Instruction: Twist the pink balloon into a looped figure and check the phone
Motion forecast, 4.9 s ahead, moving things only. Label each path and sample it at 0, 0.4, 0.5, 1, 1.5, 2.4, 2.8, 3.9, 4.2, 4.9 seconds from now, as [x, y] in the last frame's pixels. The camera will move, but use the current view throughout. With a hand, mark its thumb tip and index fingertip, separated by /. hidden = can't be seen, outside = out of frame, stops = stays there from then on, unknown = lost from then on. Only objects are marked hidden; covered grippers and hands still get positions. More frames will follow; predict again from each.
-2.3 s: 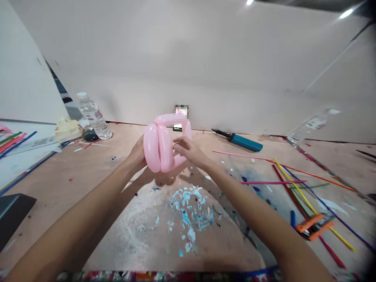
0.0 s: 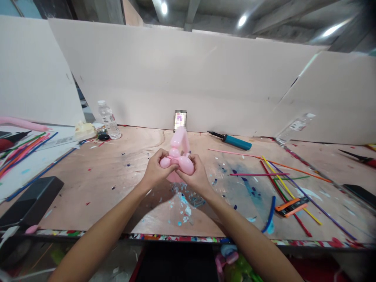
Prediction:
pink twisted balloon: [178, 154] [178, 157] [179, 157] [167, 161] [156, 161] [149, 147] [154, 150] [183, 142] [186, 149] [180, 151]
left hand: [178, 165]/[169, 160] [176, 162]/[171, 153] [177, 168]/[175, 160] [147, 144]/[136, 134] [140, 144]/[136, 141] [162, 163]/[158, 153] [163, 161]/[159, 155] [171, 160]/[172, 143] [168, 143]/[172, 135] [171, 151]/[177, 140]
right hand: [176, 170]/[186, 161] [178, 168]/[182, 158] [178, 170]/[180, 157] [179, 187]/[179, 171] [179, 175]/[178, 168] [192, 156]/[186, 160] [194, 155]/[185, 160] [195, 169]/[201, 149] [198, 177]/[197, 155] [196, 168]/[196, 154]

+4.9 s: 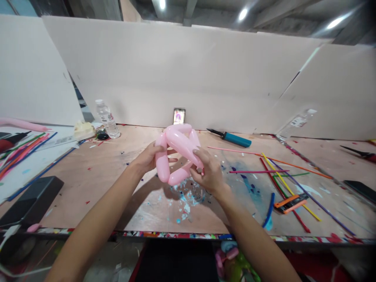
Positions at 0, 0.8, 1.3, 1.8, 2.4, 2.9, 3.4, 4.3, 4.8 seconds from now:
pink twisted balloon: [178, 149] [176, 156] [173, 168] [170, 163] [171, 160] [177, 168] [179, 166] [145, 126] [150, 133]
left hand: [169, 149]/[174, 139] [176, 166]/[184, 153] [153, 152]/[170, 157] [149, 140]/[159, 139] [154, 142]/[166, 140] [175, 180]/[182, 148] [176, 176]/[175, 165] [139, 125]/[152, 128] [144, 132]/[157, 135]
right hand: [194, 166]/[193, 152] [178, 169]/[184, 149] [188, 156]/[186, 144] unknown

